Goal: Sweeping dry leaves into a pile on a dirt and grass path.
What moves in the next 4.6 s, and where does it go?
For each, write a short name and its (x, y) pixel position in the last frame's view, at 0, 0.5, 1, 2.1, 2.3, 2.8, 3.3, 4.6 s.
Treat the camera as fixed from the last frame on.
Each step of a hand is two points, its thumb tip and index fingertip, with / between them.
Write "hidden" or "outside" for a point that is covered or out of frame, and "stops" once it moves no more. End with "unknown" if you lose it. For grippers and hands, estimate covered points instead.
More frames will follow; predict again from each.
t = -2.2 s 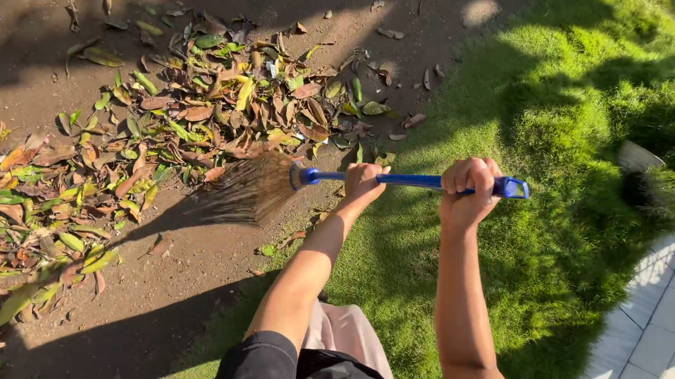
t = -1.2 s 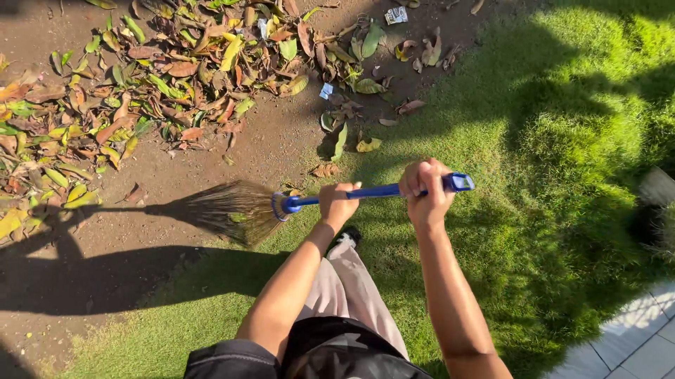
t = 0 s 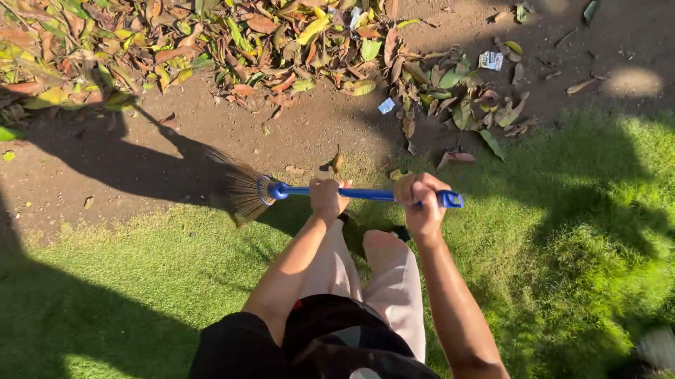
blue-handled stick broom: (327, 192) (421, 149) (504, 123) (614, 137) (516, 149) (553, 106) (324, 114) (301, 30)
pile of dry leaves: (211, 44) (211, 44) (333, 41) (358, 37) (318, 34) (285, 28) (203, 2) outside
left hand: (353, 179)/(345, 192) (446, 140)/(434, 157) (518, 118)/(498, 137) (673, 138)/(636, 158) (546, 141)/(529, 160) (572, 95)/(544, 114) (353, 98)/(350, 116) (328, 27)/(322, 47)
right hand: (427, 187)/(427, 200) (616, 182)/(595, 196) outside outside outside outside (435, 72)/(435, 91) outside/(389, 9)

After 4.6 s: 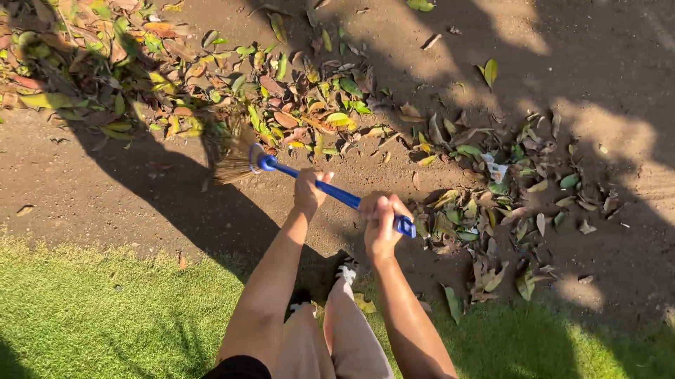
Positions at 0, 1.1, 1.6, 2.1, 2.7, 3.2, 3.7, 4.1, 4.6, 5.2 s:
blue-handled stick broom: (308, 181) (246, 280) (245, 286) (280, 270) (428, 319) outside outside outside outside outside
pile of dry leaves: (248, 95) (294, 115) (294, 115) (294, 115) (294, 115) (544, 243) (578, 289) (655, 347) outside outside
left hand: (336, 173)/(324, 185) (290, 257)/(281, 268) (289, 260)/(283, 270) (320, 249)/(312, 259) (460, 316)/(437, 317) outside outside outside outside outside
right hand: (392, 203)/(387, 219) (378, 321)/(376, 332) outside (377, 322)/(373, 331) outside outside outside outside outside outside

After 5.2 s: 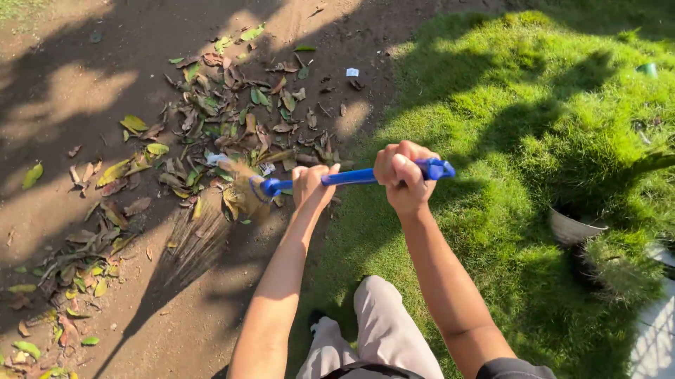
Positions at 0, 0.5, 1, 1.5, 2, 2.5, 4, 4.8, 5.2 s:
blue-handled stick broom: (316, 181) (397, 121) (354, 89) (346, 134) (231, 186) (145, 372) outside outside outside
pile of dry leaves: (211, 142) (250, 101) (206, 126) outside outside outside outside outside outside
left hand: (340, 169)/(329, 186) (411, 114)/(406, 132) (381, 77)/(374, 97) (362, 117)/(364, 137) (272, 152)/(265, 170) (164, 305)/(175, 315) outside outside outside
right hand: (399, 167)/(406, 183) (467, 78)/(476, 98) (480, 16)/(486, 38) (386, 69)/(404, 79) (324, 114)/(341, 124) (101, 308)/(132, 296) outside outside outside

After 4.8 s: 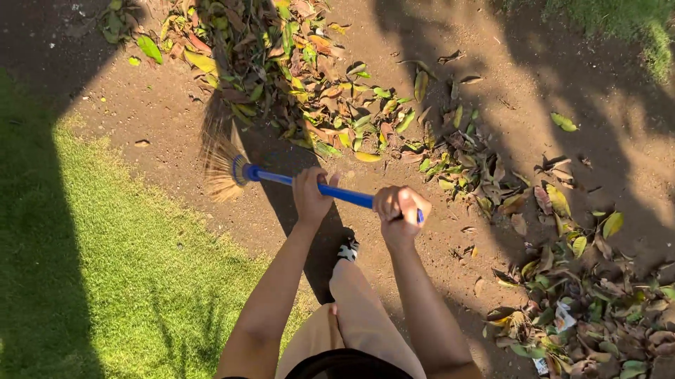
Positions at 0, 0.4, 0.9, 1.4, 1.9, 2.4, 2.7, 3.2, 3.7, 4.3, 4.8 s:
blue-handled stick broom: (311, 186) (417, 125) (309, 90) (272, 84) (174, 53) (145, 30) outside outside outside outside (336, 37)
pile of dry leaves: (364, 116) (330, 60) (271, 26) (258, 22) (230, 6) (230, 6) outside outside outside outside outside
left hand: (346, 175)/(332, 183) (451, 132)/(436, 147) (356, 95)/(341, 114) (324, 100)/(313, 113) (237, 64)/(230, 78) (199, 46)/(196, 66) outside/(276, 14) outside/(240, 1) outside (311, 58)/(297, 65) (373, 81)/(354, 90)
right hand: (421, 199)/(410, 220) (493, 153)/(481, 187) (431, 126)/(425, 147) (288, 76)/(297, 107) (237, 35)/(244, 68) outside/(173, 4) outside outside outside outside (298, 99)/(295, 120)

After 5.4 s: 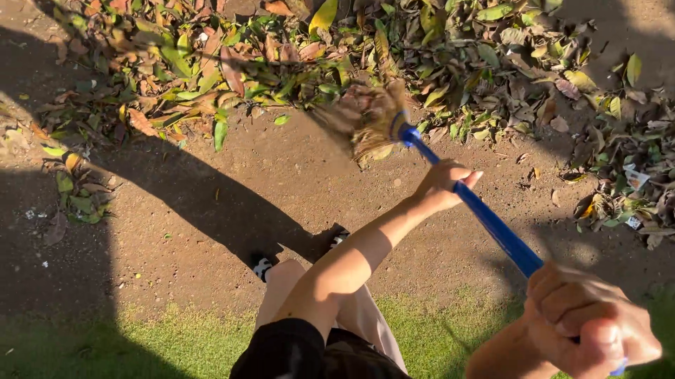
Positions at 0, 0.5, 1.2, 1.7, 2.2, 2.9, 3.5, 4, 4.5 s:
blue-handled stick broom: (448, 177) (311, 172) (84, 198) (180, 107) (23, 163) outside outside (145, 75) (34, 66)
pile of dry leaves: (316, 68) (280, 63) (280, 63) (95, 32) outside outside outside outside outside
left hand: (478, 179)/(463, 192) (346, 161)/(336, 181) (145, 175)/(143, 194) (277, 105)/(274, 121) (129, 150)/(126, 172) (78, 156)/(79, 175) (93, 148)/(92, 160) (252, 103)/(242, 114) (83, 66)/(79, 88)
right hand: (607, 323)/(577, 335) (536, 286)/(511, 296) (121, 190)/(140, 213) (65, 217)/(123, 240) outside/(5, 315) outside outside outside (83, 222)/(82, 226)

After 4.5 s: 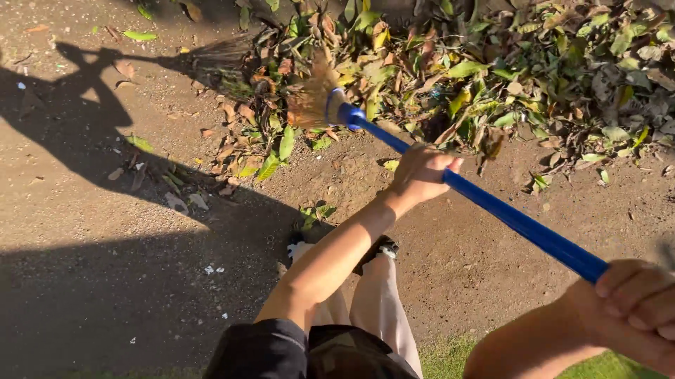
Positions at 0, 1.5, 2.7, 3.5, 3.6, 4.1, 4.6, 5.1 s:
blue-handled stick broom: (425, 165) (473, 164) (600, 165) outside outside outside outside (661, 177)
pile of dry leaves: (432, 84) (497, 76) (612, 78) outside outside outside outside outside
left hand: (461, 160)/(443, 177) (495, 172)/(475, 183) (580, 172)/(558, 178) outside outside outside outside (619, 169)/(612, 184)
right hand: outside/(658, 331) outside/(636, 336) outside outside outside outside outside outside

